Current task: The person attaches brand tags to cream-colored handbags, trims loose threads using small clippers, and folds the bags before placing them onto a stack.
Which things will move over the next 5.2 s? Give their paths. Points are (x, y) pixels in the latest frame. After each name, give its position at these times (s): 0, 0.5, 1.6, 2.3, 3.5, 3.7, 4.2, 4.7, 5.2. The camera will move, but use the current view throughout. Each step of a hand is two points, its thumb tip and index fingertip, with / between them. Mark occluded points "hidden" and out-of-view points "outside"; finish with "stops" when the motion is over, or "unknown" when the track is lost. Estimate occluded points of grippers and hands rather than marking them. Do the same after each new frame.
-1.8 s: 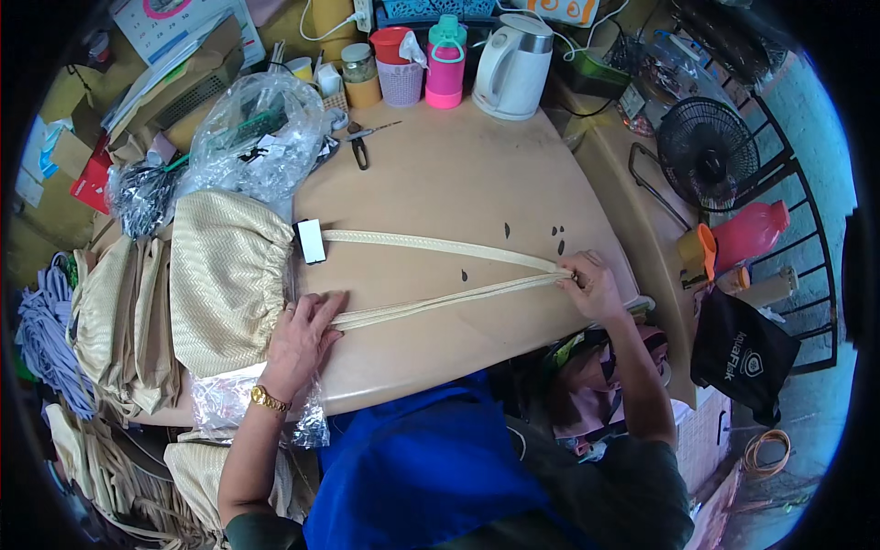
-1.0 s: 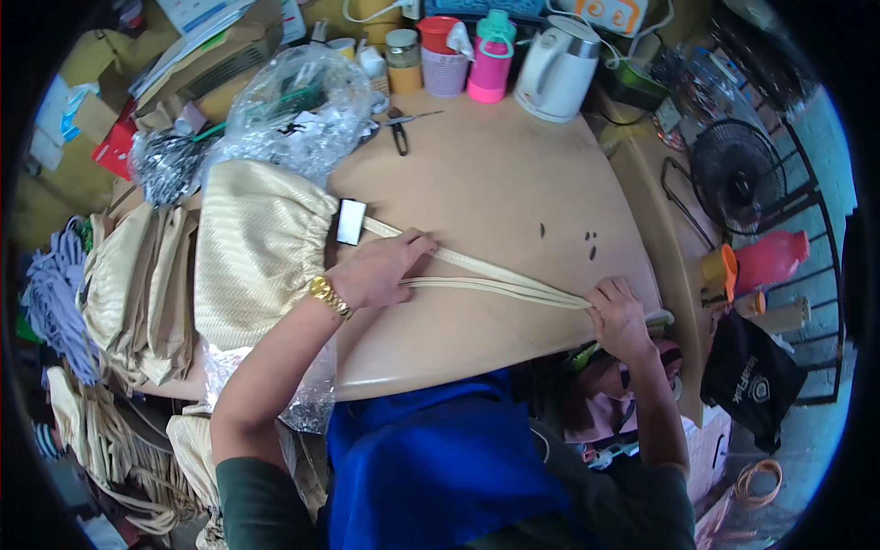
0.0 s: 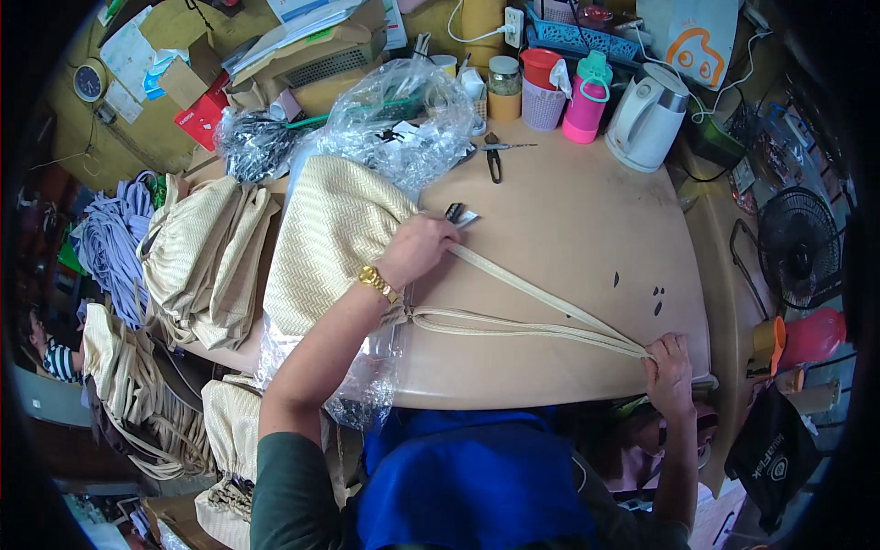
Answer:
cream woven handbag: (334, 243) (334, 244) (337, 244) (346, 248) (345, 252) (343, 250) (339, 250) (323, 253) (409, 252)
left hand: (450, 250)/(459, 227) (460, 216)/(454, 199) (436, 258)/(438, 249) (454, 271)/(455, 251) (450, 298)/(456, 288) (455, 287)/(459, 274) (453, 319)/(460, 304) (380, 285)/(389, 249) (388, 255)/(458, 207)
right hand: (652, 361)/(653, 353) (652, 359)/(653, 349) (653, 358)/(652, 348) (650, 357)/(654, 349) (528, 356)/(514, 347) (531, 358)/(519, 352) (484, 314)/(481, 293) (479, 317)/(469, 306) (452, 242)/(436, 211)

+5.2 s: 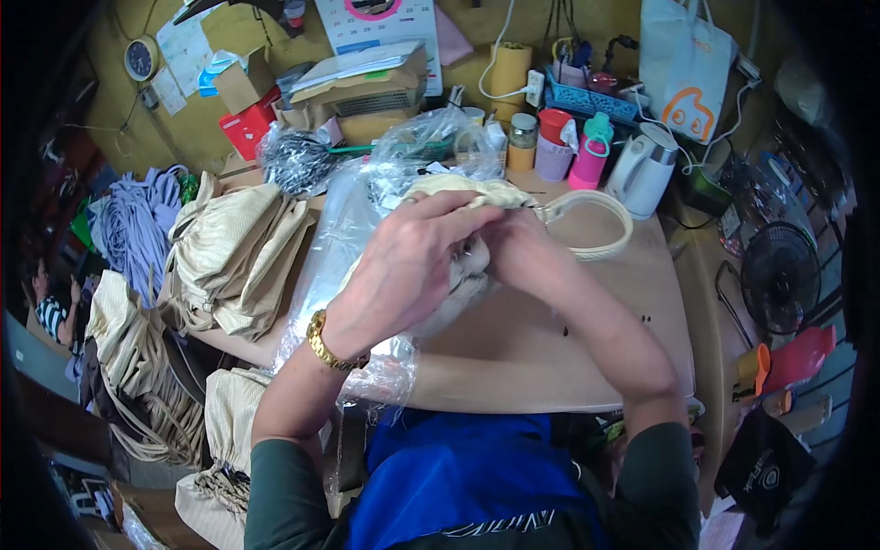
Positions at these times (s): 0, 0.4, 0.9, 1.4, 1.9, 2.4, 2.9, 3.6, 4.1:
cream woven handbag: (447, 254) (510, 312) (531, 324) (538, 322) (524, 331) (527, 333) (528, 327) (522, 336) (514, 327)
left hand: (441, 244)/(495, 214) (474, 256)/(496, 259) (476, 353)/(501, 330) (474, 359)/(484, 349) (495, 316)/(518, 265) (485, 307)/(493, 299) (497, 319)/(495, 304) (502, 348)/(507, 335) (482, 393)/(502, 322)
right hand: (477, 256)/(465, 233) (633, 294)/(604, 238) (627, 344)/(624, 332) (552, 331)/(554, 327) (521, 360)/(528, 334) (522, 355)/(523, 345) (546, 366)/(551, 349) (534, 349)/(539, 344) (548, 344)/(564, 324)

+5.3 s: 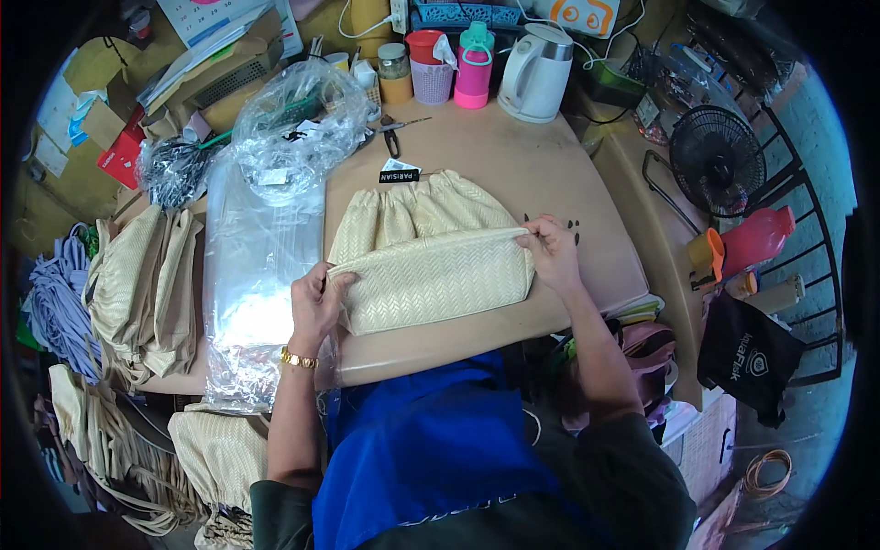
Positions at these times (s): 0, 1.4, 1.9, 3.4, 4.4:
cream woven handbag: (430, 256) (404, 259) (412, 258) (206, 443) (219, 461)
left hand: (349, 274)/(343, 282) (453, 336)/(463, 276) (434, 353)/(441, 302) (213, 499)/(199, 481) (149, 379)/(118, 370)
right hand: (519, 240)/(520, 237) (359, 180)/(371, 174) (348, 188)/(356, 181) (255, 387)/(221, 362) (263, 466)/(225, 467)

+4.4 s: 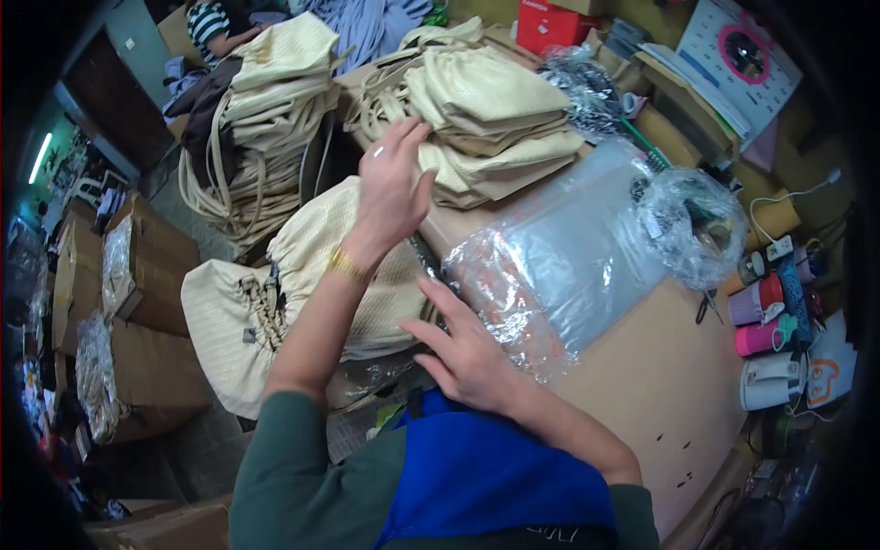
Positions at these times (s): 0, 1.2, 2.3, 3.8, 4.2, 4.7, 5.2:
cream woven handbag: (488, 99) (652, 342) (639, 347) (637, 358) stops
small black thread clippers: (703, 309) (703, 309) (703, 309) (693, 336) (702, 399) (619, 450) (622, 445)
left hand: (434, 171)/(429, 125) (701, 384)/(714, 353) (614, 360)/(611, 353) (599, 440)/(600, 445) (598, 447)/(595, 445) stops
right hand: (424, 357)/(407, 321) (730, 377)/(730, 366) (617, 383)/(618, 380) (692, 348)/(698, 334) (695, 405)/(703, 385) (611, 457)/(626, 446) (613, 452)/(634, 442)

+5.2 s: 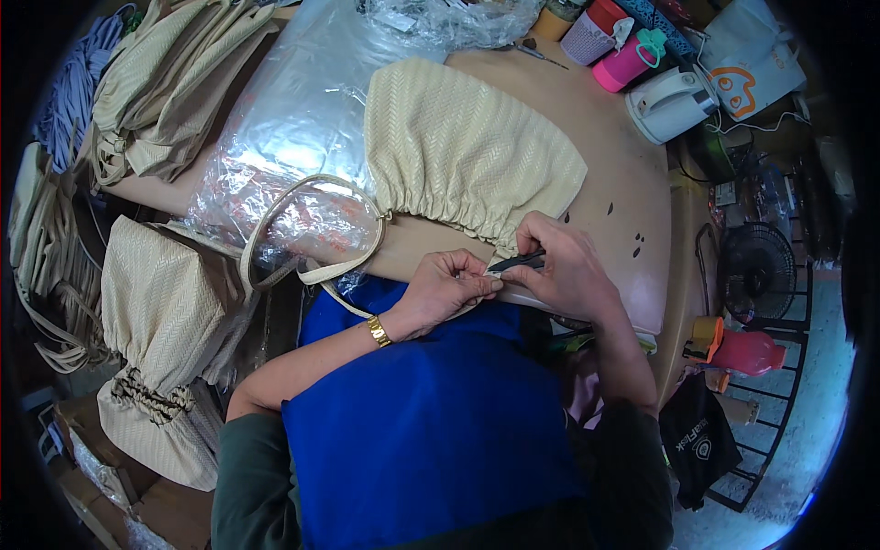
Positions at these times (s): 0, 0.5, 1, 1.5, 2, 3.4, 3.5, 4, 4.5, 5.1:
cream woven handbag: (470, 151) (466, 147) (471, 121) (463, 117) (509, 112) (512, 104) (507, 104) (504, 103) (509, 107) (514, 90)
small black thread clippers: (517, 261) (517, 255) (554, 198) (552, 187) (733, 280) (731, 229) (718, 226) (730, 233) (783, 250) (818, 349)
left hand: (496, 284)/(493, 281) (471, 280)/(467, 306) (219, 378)/(206, 370) (272, 324)/(273, 307) (562, 248)/(546, 268) (604, 192)/(605, 185) (592, 182)/(594, 180) (569, 188)/(584, 171) (592, 208)/(595, 133) (514, 151)/(484, 157)
right hand: (513, 275)/(530, 250) (519, 257)/(507, 239) (547, 208)/(546, 196) (554, 197)/(549, 168) (673, 258)/(681, 232) (603, 209)/(608, 177) (594, 205)/(597, 185) (599, 222)/(626, 220) (645, 219)/(659, 195) (782, 340)/(794, 327)

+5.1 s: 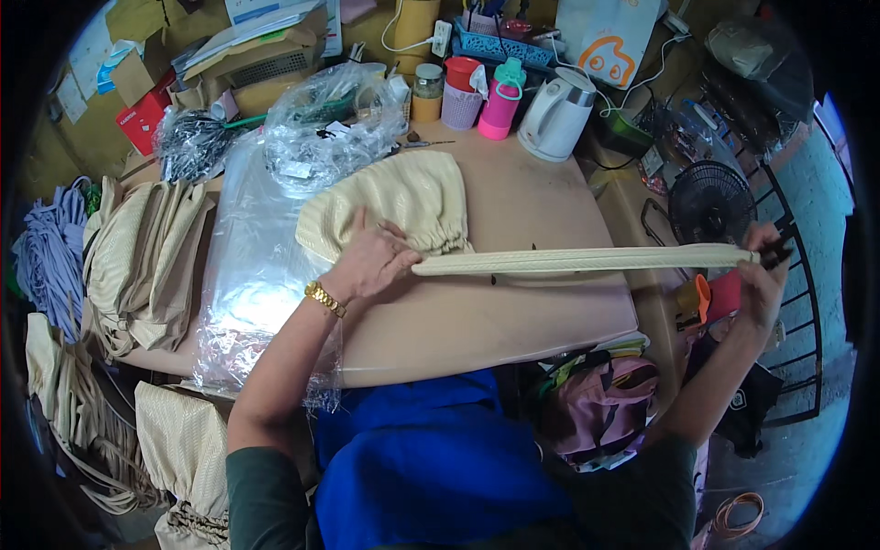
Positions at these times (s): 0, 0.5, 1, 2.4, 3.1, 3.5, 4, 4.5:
cream woven handbag: (385, 209) (370, 227) (389, 275) (391, 214) (389, 223) (382, 234) (381, 242) (380, 248)
small black thread clippers: (777, 249) (618, 274) (442, 166) hidden (448, 166) stops
left hand: (417, 251)/(402, 262) (390, 331)/(378, 326) (406, 341)/(406, 325) (401, 266)/(410, 255) (427, 261)/(429, 253) (436, 306)/(433, 277) (374, 337)/(378, 333) (385, 368)/(384, 365)
right hand: (739, 267)/(748, 244) (592, 285)/(588, 268) (440, 195)/(442, 168) (363, 240)/(365, 222) (390, 240)/(393, 232) (473, 358)/(475, 356) (476, 284)/(476, 268) (474, 307)/(477, 300)

